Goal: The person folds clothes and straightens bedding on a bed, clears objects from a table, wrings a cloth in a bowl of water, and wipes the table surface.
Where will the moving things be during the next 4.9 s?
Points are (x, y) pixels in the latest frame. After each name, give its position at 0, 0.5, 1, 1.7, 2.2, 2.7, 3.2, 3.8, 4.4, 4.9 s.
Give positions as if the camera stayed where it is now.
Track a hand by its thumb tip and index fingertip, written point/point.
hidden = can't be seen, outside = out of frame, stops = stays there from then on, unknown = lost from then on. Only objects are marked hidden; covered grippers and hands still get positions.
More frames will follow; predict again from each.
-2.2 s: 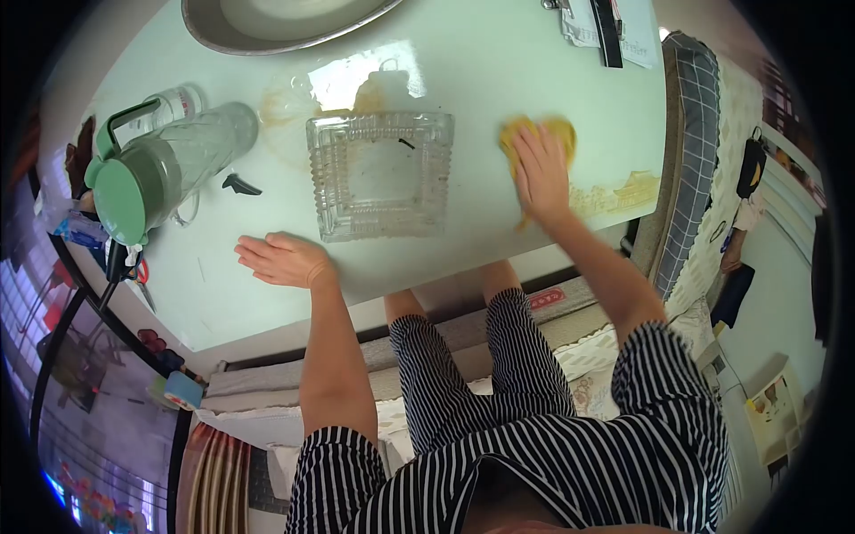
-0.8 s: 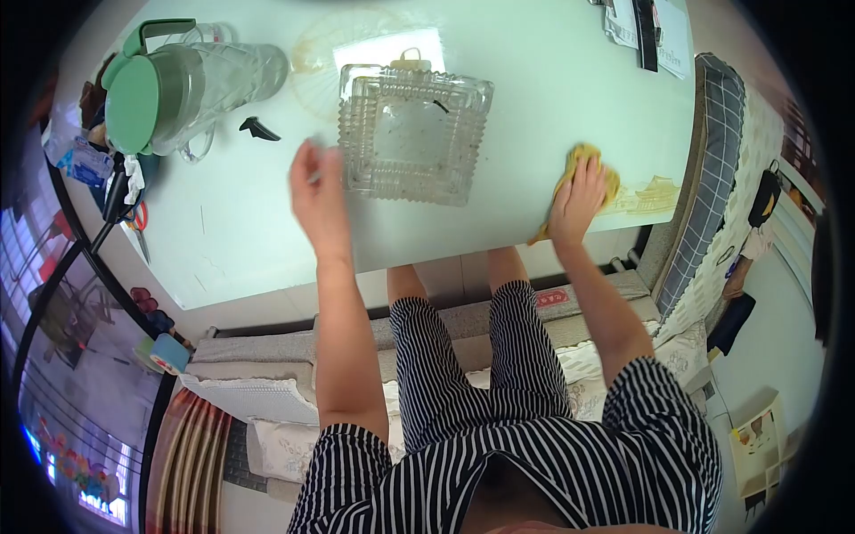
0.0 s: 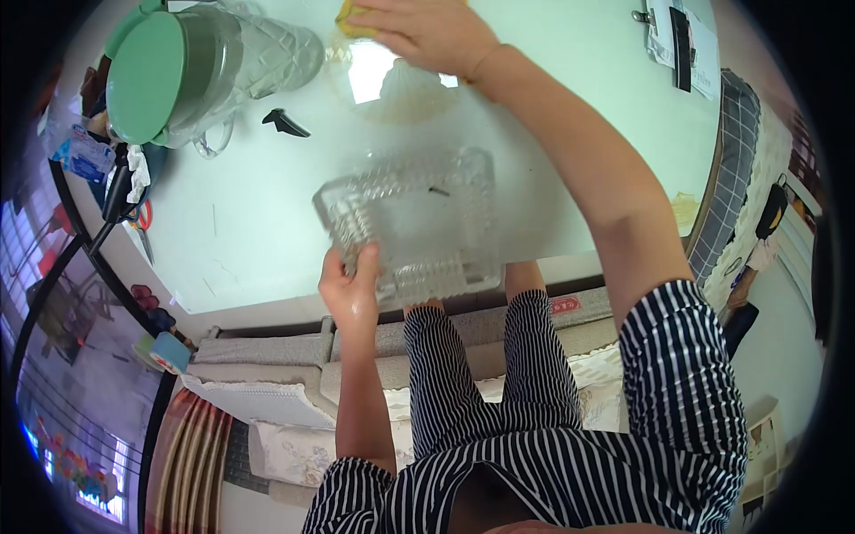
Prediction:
yellow cloth: (374, 16) (632, 142) (410, 82) (602, 158) (601, 156) (600, 158) (599, 158) (600, 157) (570, 174) (623, 174)
square glass ashtray: (412, 224) (372, 300) (368, 277) (464, 90) (472, 80) (475, 87) stops
small black plastic piece: (285, 123) (285, 123) (285, 123) (285, 123) (285, 123) (283, 121) (340, 119) (483, 65) stops
left hand: (370, 243)/(365, 242) (336, 323)/(335, 314) (324, 313)/(329, 307) (421, 96)/(414, 108) (438, 78)/(425, 104) (336, 102)/(306, 129) (353, 131)/(355, 117) (396, 156)/(385, 147) (330, 207)/(303, 186) (339, 210)/(310, 189)
right hand: (384, 43)/(357, 25) (604, 132)/(614, 106) (385, 131)/(367, 108) (576, 170)/(576, 143) (575, 170)/(574, 144) (575, 171)/(573, 143) (576, 171)/(574, 143) (578, 171)/(575, 142) (537, 168)/(552, 142) (601, 182)/(604, 161)

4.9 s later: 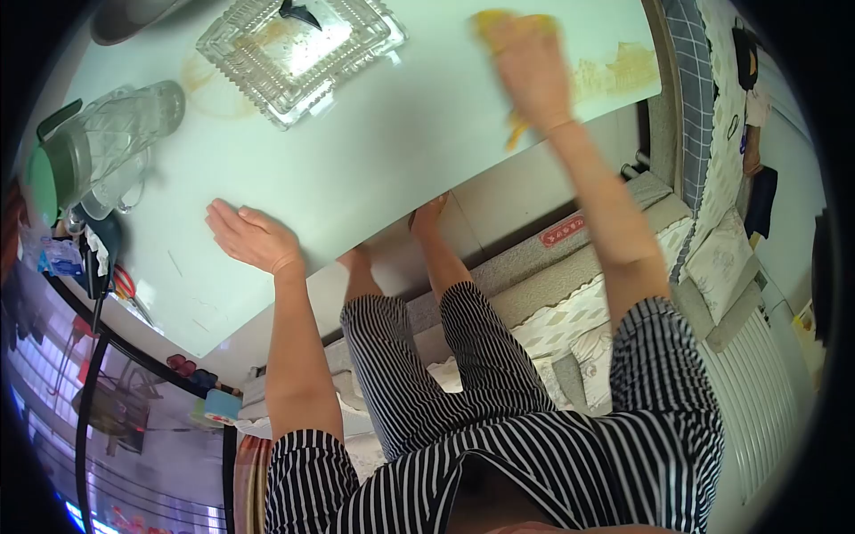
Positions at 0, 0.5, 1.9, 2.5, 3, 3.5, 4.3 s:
yellow cloth: (517, 36) (422, 163) (212, 128) (197, 141) (193, 172) (105, 178) (232, 198)
clear glass mug: (115, 190) (115, 190) (115, 190) (106, 179) (135, 225) (171, 310) (134, 169)
left hand: (244, 207)/(218, 201) (244, 208)/(218, 202) (240, 214)/(212, 205) (108, 219)/(131, 201) (140, 269)/(152, 272) (167, 343)/(181, 345) (125, 226)/(139, 225)
right hand: (498, 56)/(488, 34) (398, 169)/(406, 144) (203, 146)/(177, 129) (196, 158)/(168, 145) (187, 174)/(171, 147) (104, 201)/(93, 194) (246, 233)/(212, 231)

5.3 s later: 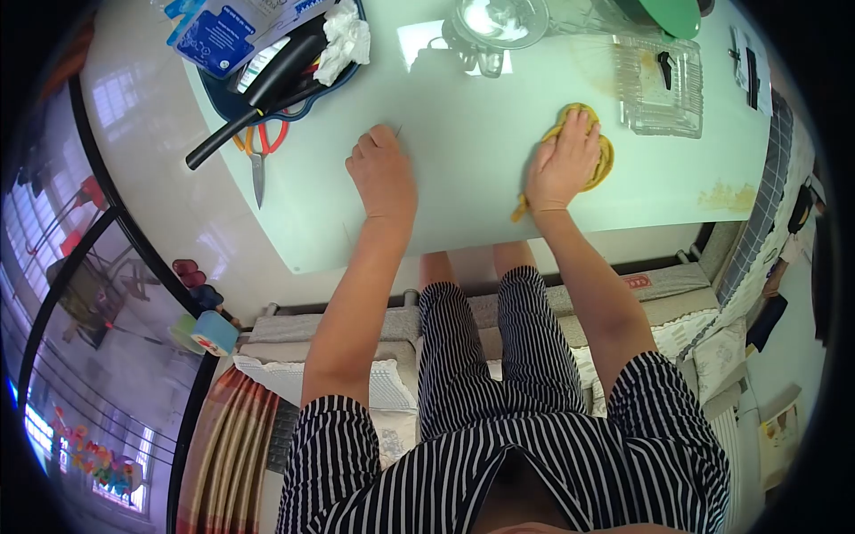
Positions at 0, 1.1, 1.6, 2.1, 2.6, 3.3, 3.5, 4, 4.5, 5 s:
yellow cloth: (577, 147) (578, 154) (574, 158) (575, 158) (579, 156) (580, 155) (581, 154) (586, 152) (608, 157) (608, 147)
thin dark needle-like stick: (398, 131) (448, 68) (440, 85) stops
pale wooden toothpick: (347, 235) (347, 235) (347, 235) (382, 206) (380, 225) (413, 224) (408, 227) (584, 153) hidden hidden
left hand: (391, 147)/(387, 139) (452, 95)/(446, 83) (354, 246)/(345, 249) (385, 215)/(381, 217) (385, 232)/(373, 229) (416, 230)/(403, 228) (416, 228)/(404, 227) (581, 163)/(570, 144) (665, 87)/(661, 73) (503, 213)/(507, 195)
right hand: (550, 139)/(565, 105) (565, 185)/(540, 164) (565, 181)/(538, 162) (567, 181)/(541, 161) (566, 183)/(543, 159) (565, 186)/(547, 160) (565, 184)/(548, 158) (565, 190)/(555, 162) (576, 187)/(567, 160) (586, 162)/(582, 130)

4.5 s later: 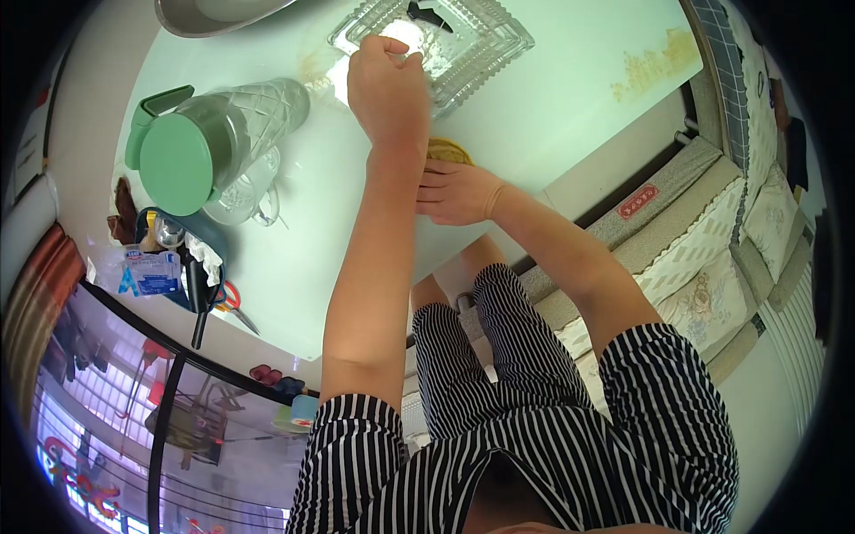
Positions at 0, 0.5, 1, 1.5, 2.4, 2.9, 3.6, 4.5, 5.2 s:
yellow cloth: (446, 156) (428, 156) (352, 273) (264, 246) (203, 313) (298, 308) (305, 328) (515, 162) (440, 191)
red and orange scissors: (232, 304) (232, 304) (233, 304) (241, 307) (263, 372) (268, 376) (266, 364) (298, 309) (271, 354)
left hand: (410, 56)/(396, 46) (372, 281)/(365, 268) (246, 315)/(234, 318) (250, 318)/(248, 322) (274, 375)/(275, 374) (282, 378)/(283, 377) (284, 365)/(283, 364) (302, 315)/(290, 313) (234, 298)/(228, 298)
right hand: (434, 209)/(399, 201) (423, 183)/(391, 165) (341, 279)/(328, 256) (245, 255)/(235, 233) (207, 315)/(197, 311) (310, 322)/(288, 318) (303, 343)/(289, 333) (492, 147)/(507, 120) (413, 193)/(414, 161)

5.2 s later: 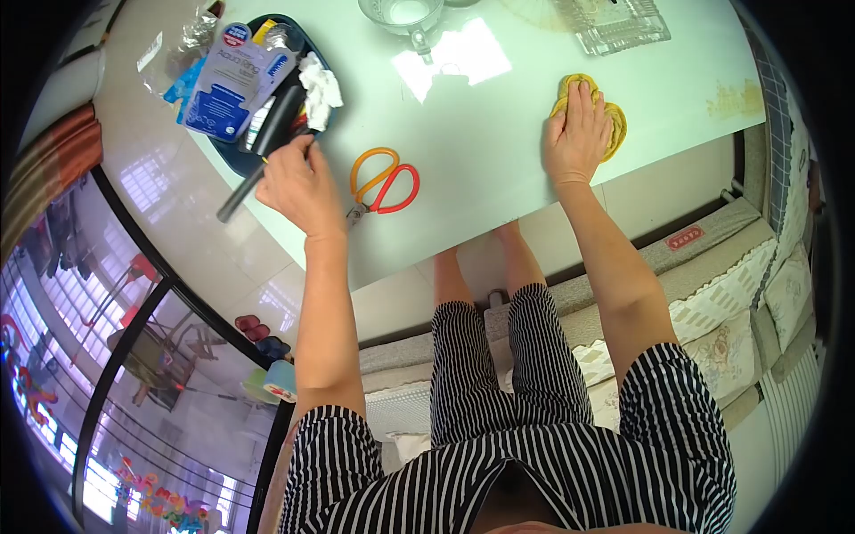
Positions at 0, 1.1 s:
blue basket of odds and ends: (262, 96) (296, 114)
left hand: (314, 144)/(307, 139) (347, 249)/(292, 224)
right hand: (562, 111)/(574, 82) (563, 112)/(556, 83)

